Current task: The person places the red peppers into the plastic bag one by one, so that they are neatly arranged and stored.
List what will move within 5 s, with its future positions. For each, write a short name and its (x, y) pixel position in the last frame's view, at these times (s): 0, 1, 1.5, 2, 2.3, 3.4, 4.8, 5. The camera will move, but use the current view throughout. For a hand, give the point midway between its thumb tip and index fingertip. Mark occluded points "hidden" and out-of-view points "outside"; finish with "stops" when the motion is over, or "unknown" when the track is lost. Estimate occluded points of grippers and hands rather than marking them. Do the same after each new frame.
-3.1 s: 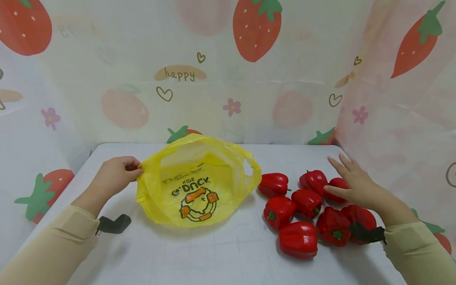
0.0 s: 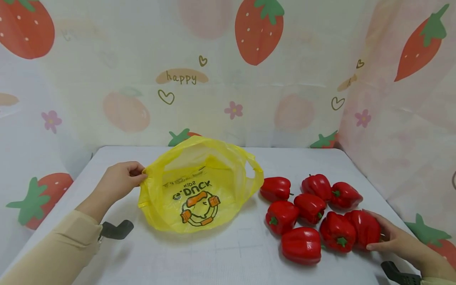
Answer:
yellow plastic bag with duck print: (199, 184) (199, 185) (199, 185) (199, 185) (199, 184) (199, 183) (205, 176) (206, 177)
red bell pepper: (364, 229) (352, 219) (351, 219) (349, 218) (349, 217) (307, 187) (199, 176) (196, 176)
left hand: (151, 174) (152, 176) (152, 176) (152, 176) (152, 175) (152, 171) (157, 166) (158, 165)
right hand: (351, 222) (346, 216) (343, 217) (341, 217) (342, 218) (305, 188) (202, 177) (199, 176)

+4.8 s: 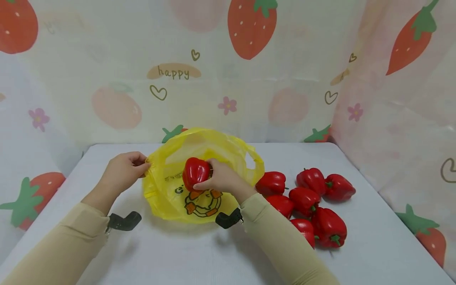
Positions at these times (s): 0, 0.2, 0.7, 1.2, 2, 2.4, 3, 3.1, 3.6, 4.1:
red bell pepper: (196, 173) (193, 173) (187, 178) (187, 181) (187, 184) stops
right hand: (199, 173) (195, 173) (188, 178) (189, 179) (192, 174) (194, 167) (210, 168) (218, 167) (266, 167) (303, 179)

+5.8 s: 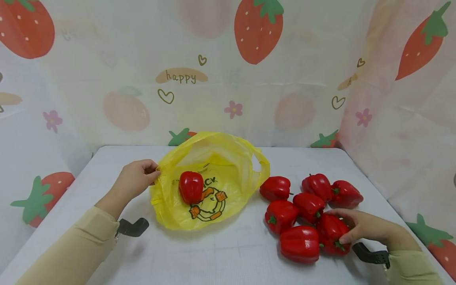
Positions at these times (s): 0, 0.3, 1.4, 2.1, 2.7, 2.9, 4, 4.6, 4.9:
red bell pepper: (333, 234) (328, 227) (321, 215) (324, 200) (298, 183) (280, 178) (212, 181) (204, 195) (200, 194)
right hand: (322, 219) (317, 214) (314, 205) (317, 193) (294, 176) (276, 174) (212, 175) (205, 188) (202, 186)

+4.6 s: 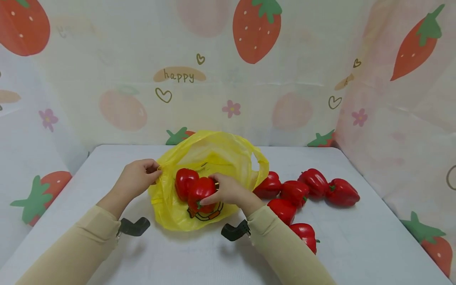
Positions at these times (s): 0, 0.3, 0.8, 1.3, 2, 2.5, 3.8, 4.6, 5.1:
red bell pepper: (202, 194) (199, 193) (194, 186) (193, 183) stops
right hand: (203, 187) (201, 185) (195, 180) (196, 176) (191, 175) (196, 173) (219, 163) (262, 182) (282, 204)

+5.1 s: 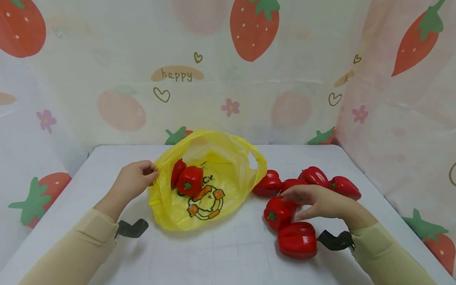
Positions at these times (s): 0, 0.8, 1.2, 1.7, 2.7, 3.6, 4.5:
red bell pepper: (297, 240) (297, 240) (298, 240) (296, 230) (295, 223) (268, 194) (205, 184)
right hand: (282, 203) (293, 222) (292, 226) (291, 218) (293, 214) (270, 189) (210, 180)

